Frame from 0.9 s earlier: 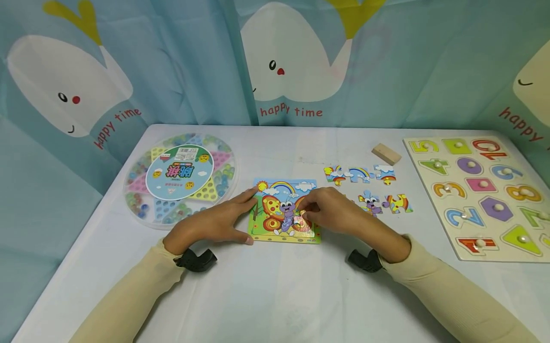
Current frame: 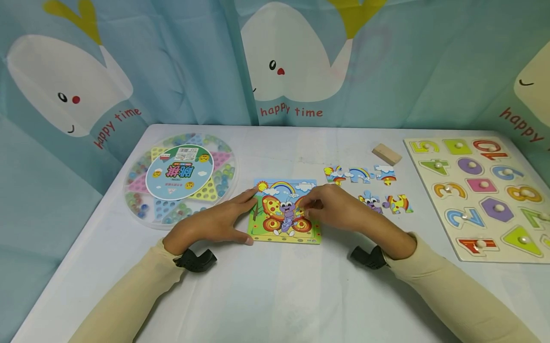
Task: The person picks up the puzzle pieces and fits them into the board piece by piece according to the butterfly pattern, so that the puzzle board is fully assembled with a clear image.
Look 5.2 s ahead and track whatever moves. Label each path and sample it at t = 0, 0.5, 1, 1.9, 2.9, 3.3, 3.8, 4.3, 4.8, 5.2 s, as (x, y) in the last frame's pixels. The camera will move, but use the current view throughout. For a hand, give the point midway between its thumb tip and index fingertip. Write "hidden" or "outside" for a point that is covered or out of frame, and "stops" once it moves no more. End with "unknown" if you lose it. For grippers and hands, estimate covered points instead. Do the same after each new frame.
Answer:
tree and wing puzzle piece: hidden hidden (340, 203) (340, 203) (340, 203) (339, 204) (339, 205) (340, 204) (336, 202) (328, 200)
right hand: (314, 211) (323, 208) (337, 205) (350, 197) (347, 201) (344, 204) (346, 204) (346, 203) (342, 197) (333, 195)

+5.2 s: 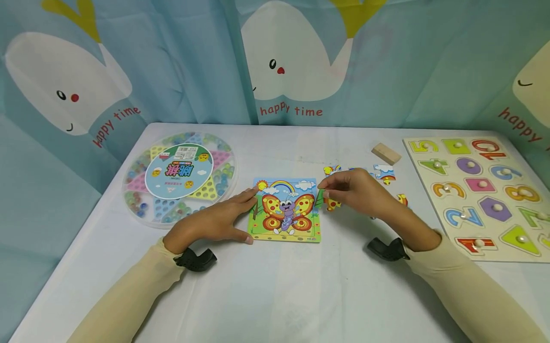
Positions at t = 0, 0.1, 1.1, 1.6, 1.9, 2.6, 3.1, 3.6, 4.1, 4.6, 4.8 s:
tree and wing puzzle piece: (328, 199) (327, 199) (296, 203) (277, 205) (270, 205) (265, 206) stops
right hand: (333, 194) (331, 194) (302, 196) (289, 201) (278, 199) (269, 199) (267, 198) (267, 197) (271, 198) stops

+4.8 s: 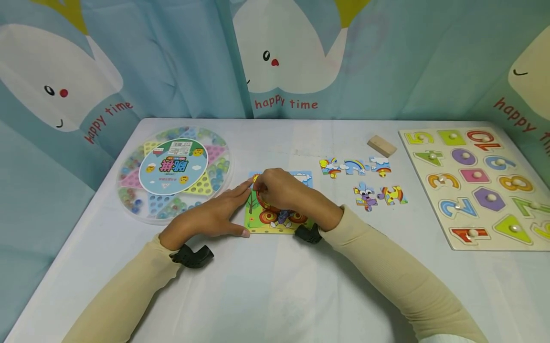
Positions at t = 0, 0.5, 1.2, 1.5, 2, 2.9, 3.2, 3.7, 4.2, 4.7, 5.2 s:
right hand: (268, 194) (269, 196) (284, 186) (292, 182) (302, 187) (344, 187) (356, 187) (370, 188) (372, 192) (369, 196) (372, 192)

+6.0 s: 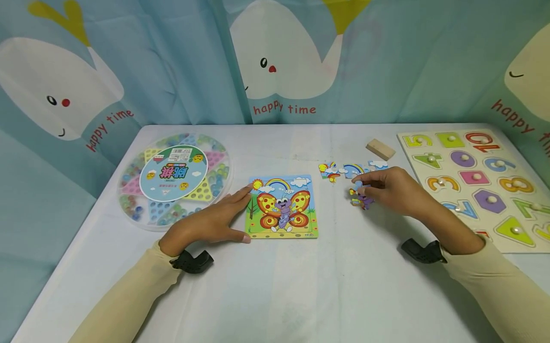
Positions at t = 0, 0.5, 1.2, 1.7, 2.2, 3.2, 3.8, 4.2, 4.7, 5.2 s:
butterfly face puzzle piece: (360, 195) (355, 194) (342, 191) (330, 189) (314, 187) (285, 197) (282, 201) stops
right hand: (369, 188) (368, 184) (354, 182) (342, 179) (324, 177) (294, 187) (287, 194) stops

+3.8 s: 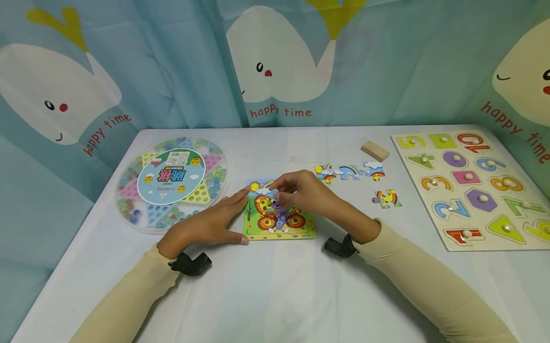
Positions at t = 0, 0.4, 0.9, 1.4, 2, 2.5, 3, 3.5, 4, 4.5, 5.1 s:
right hand: (284, 195) (284, 196) (285, 194) (286, 195) (286, 195) (286, 195) (290, 191) (317, 181) (339, 184) (358, 183) (378, 183)

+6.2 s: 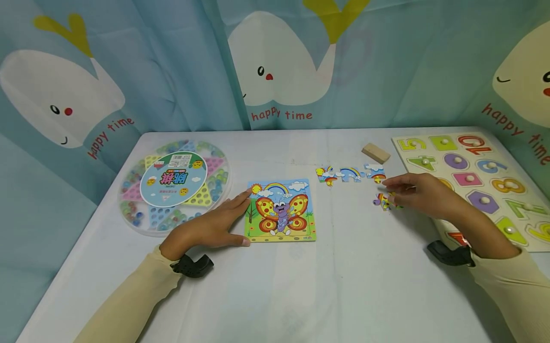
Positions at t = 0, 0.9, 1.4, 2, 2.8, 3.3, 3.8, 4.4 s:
yellow wing puzzle piece with purple tab: (387, 201) (385, 202) (384, 200) (375, 197) (352, 194) (338, 192) (321, 194) (301, 203)
right hand: (399, 192) (397, 198) (397, 197) (387, 194) (362, 190) (349, 189) (332, 191) (315, 197)

